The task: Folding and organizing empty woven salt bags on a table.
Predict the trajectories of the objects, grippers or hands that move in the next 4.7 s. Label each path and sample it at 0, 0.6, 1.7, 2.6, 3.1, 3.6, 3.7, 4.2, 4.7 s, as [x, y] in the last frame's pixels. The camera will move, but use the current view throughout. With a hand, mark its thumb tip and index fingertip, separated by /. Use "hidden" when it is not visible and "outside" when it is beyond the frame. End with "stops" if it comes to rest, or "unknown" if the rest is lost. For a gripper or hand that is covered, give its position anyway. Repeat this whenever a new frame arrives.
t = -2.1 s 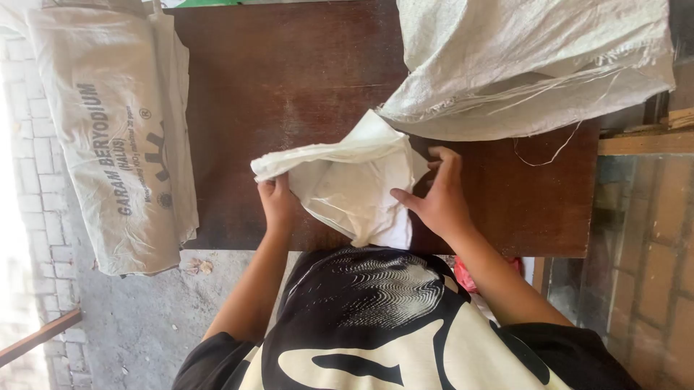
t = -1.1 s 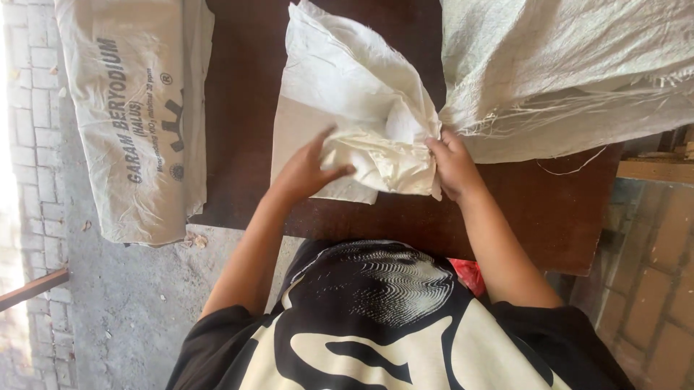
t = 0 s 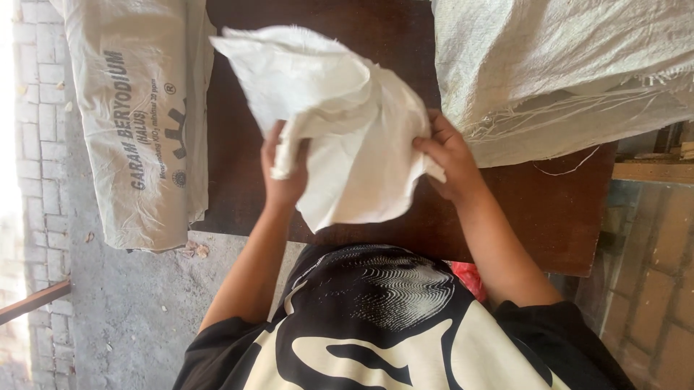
white printed salt bag: [336, 125] [319, 110] [278, 129] [272, 118] [272, 121] [275, 118] stops
large frayed woven sack: [564, 70] [564, 70] [564, 70] hidden hidden [592, 38] [588, 39] [603, 52] hidden
left hand: [306, 140]/[291, 124] [138, 136]/[137, 126] [74, 213]/[12, 235] [352, 182]/[345, 139] [361, 203]/[351, 147] stops
right hand: [414, 143]/[411, 119] [505, 146]/[504, 118] [428, 186]/[446, 181] unknown

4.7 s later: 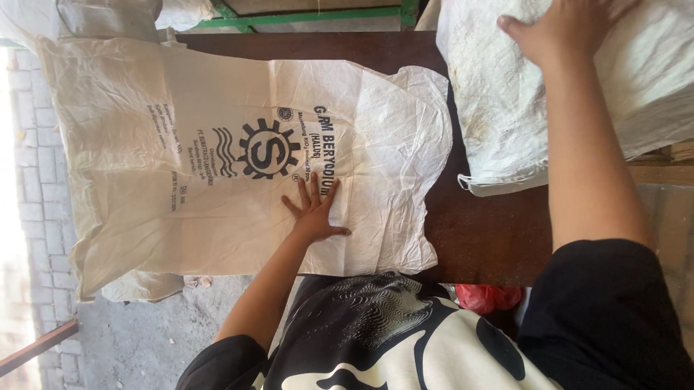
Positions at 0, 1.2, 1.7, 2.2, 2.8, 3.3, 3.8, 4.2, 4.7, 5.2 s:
white printed salt bag: [258, 163] [251, 167] [265, 163] [286, 166] [288, 163] [292, 168] [292, 163] [295, 165] [296, 160] [300, 163]
stack of folded salt bags: [141, 287] [141, 287] [141, 287] [141, 287] [116, 171] [104, 170] [108, 176] [107, 188] [104, 180] [115, 184]
left hand: [350, 236]/[336, 181] [345, 236]/[330, 180] [299, 196]/[292, 167] [253, 188]/[229, 157] [167, 182]/[158, 164] [140, 184]/[92, 178] [152, 188]/[103, 182] [121, 199]/[96, 191] [148, 203]/[151, 189] [127, 205]/[78, 207]

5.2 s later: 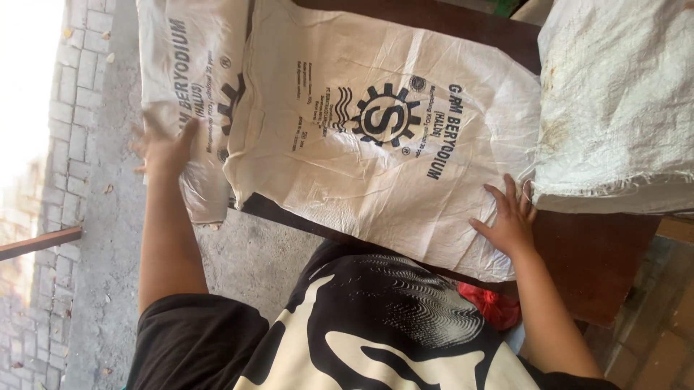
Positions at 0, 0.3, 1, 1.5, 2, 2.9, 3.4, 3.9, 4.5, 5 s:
white printed salt bag: [374, 135] [376, 132] [370, 127] [365, 127] [359, 131] [377, 131] [403, 131] stops
large frayed woven sack: [618, 103] [618, 103] [618, 103] [618, 103] [618, 103] [618, 103] [618, 103] outside outside outside
stack of folded salt bags: [193, 97] [202, 101] [170, 89] [168, 85] [171, 82] [189, 74] stops
left hand: [199, 123]/[143, 109] [178, 125]/[152, 135] [194, 118]/[152, 89] [229, 139]/[183, 87] [233, 135]/[189, 91] [373, 184]/[368, 139] [372, 182]/[373, 147] [518, 208]/[542, 188] [534, 206]/[547, 168] [547, 219]/[567, 177]
right hand: [469, 222]/[486, 185] [469, 221]/[487, 184] [470, 217]/[487, 180] [469, 217]/[487, 179] [464, 218]/[483, 181] [437, 210]/[460, 172] [493, 210]/[495, 197] [538, 180]/[539, 166] [597, 145]/[616, 142] [577, 235]/[587, 222]

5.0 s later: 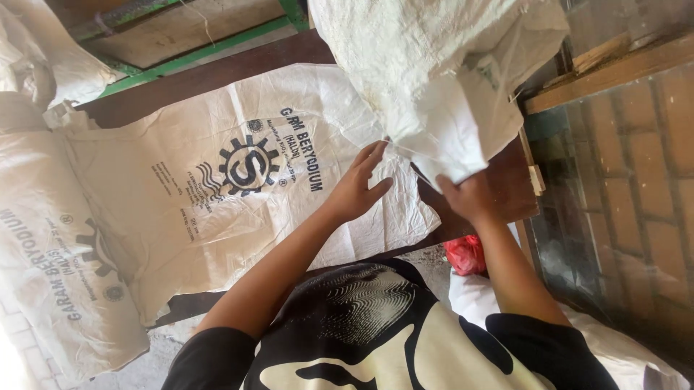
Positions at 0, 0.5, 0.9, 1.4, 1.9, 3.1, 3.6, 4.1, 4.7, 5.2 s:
white printed salt bag: [455, 130] [447, 128] [463, 138] [424, 150] [504, 166] [363, 143] [245, 176] [269, 172] [260, 157] [250, 175]
large frayed woven sack: [428, 54] [428, 54] [428, 54] [418, 73] [347, 107] stops
left hand: [391, 183]/[383, 140] [420, 191]/[429, 161] [444, 183]/[449, 114] [359, 182]/[360, 117] [363, 185]/[355, 148] [342, 239]/[347, 182] [153, 225]/[155, 212] [193, 228]/[153, 214] [310, 229]/[293, 200] [293, 232]/[254, 187]
right hand: [439, 173]/[443, 155] [417, 177]/[420, 185] [401, 205]/[403, 188] [457, 164]/[504, 148] [586, 225]/[580, 191] [374, 255]/[365, 170] [351, 139]/[344, 127] [351, 183]/[354, 168] [323, 205]/[300, 186] [305, 205]/[295, 204]

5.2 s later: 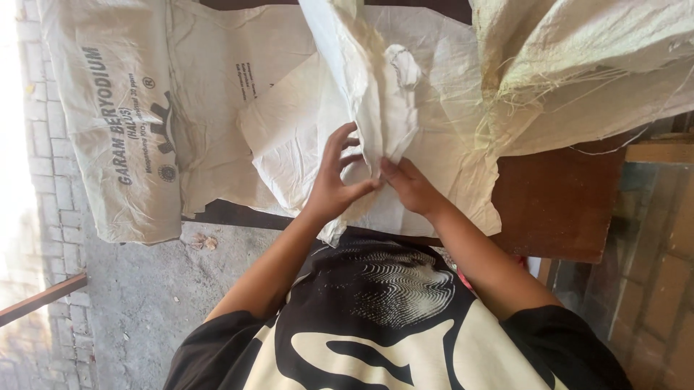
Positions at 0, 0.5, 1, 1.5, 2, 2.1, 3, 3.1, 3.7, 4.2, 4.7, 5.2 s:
white printed salt bag: [347, 108] [348, 109] [344, 98] [337, 111] [337, 125] [332, 125] [338, 130] [337, 134] [339, 135] [332, 134] [297, 133] [303, 129]
left hand: [380, 181]/[354, 122] [367, 163]/[353, 116] [149, 93]/[150, 70] [166, 112]/[124, 66] [188, 121]/[172, 83] [205, 119]/[183, 87] [308, 156]/[280, 112] [309, 155]/[281, 112] [312, 152]/[283, 110] [311, 156]/[283, 114] [360, 178]/[357, 147] [390, 169]/[388, 126]
right hand: [383, 161]/[366, 157] [385, 148]/[365, 149] [534, 81]/[531, 86] [499, 111]/[503, 120] [505, 129]/[522, 122] [502, 130]/[530, 115] [410, 167]/[429, 127] [412, 167]/[431, 128] [495, 204]/[519, 201] [440, 195]/[452, 181] [378, 201]/[378, 179] [402, 174]/[408, 161]

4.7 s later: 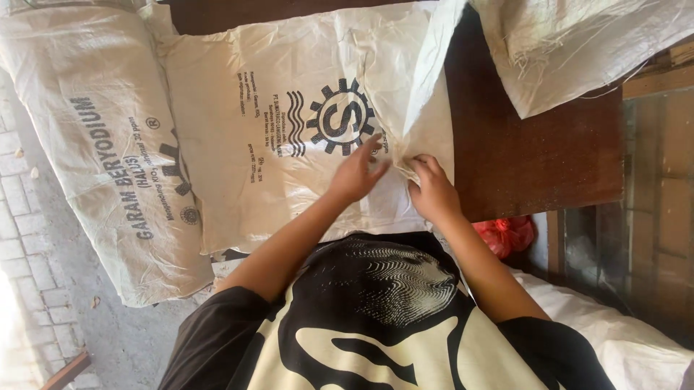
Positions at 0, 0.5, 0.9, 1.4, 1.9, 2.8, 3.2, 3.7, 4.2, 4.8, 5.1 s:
white printed salt bag: [320, 130] [325, 125] [330, 122] [338, 117] [335, 119] [315, 126] [314, 126] [314, 122] stops
left hand: [388, 164]/[379, 135] [417, 152]/[410, 109] [423, 168]/[414, 135] [438, 221]/[449, 175] [416, 235]/[432, 216] [366, 141]/[386, 150] [369, 185]/[354, 150] [395, 224]/[382, 166] [388, 234]/[385, 165] stops
right hand: [410, 185]/[406, 163] [430, 155]/[432, 142] [410, 99]/[418, 51] [400, 100]/[409, 64] [441, 102]/[448, 78] [369, 174]/[373, 128] [365, 168]/[359, 134] [351, 137]/[340, 103] [344, 127]/[343, 53] [351, 69]/[357, 5] [382, 126]/[387, 95]

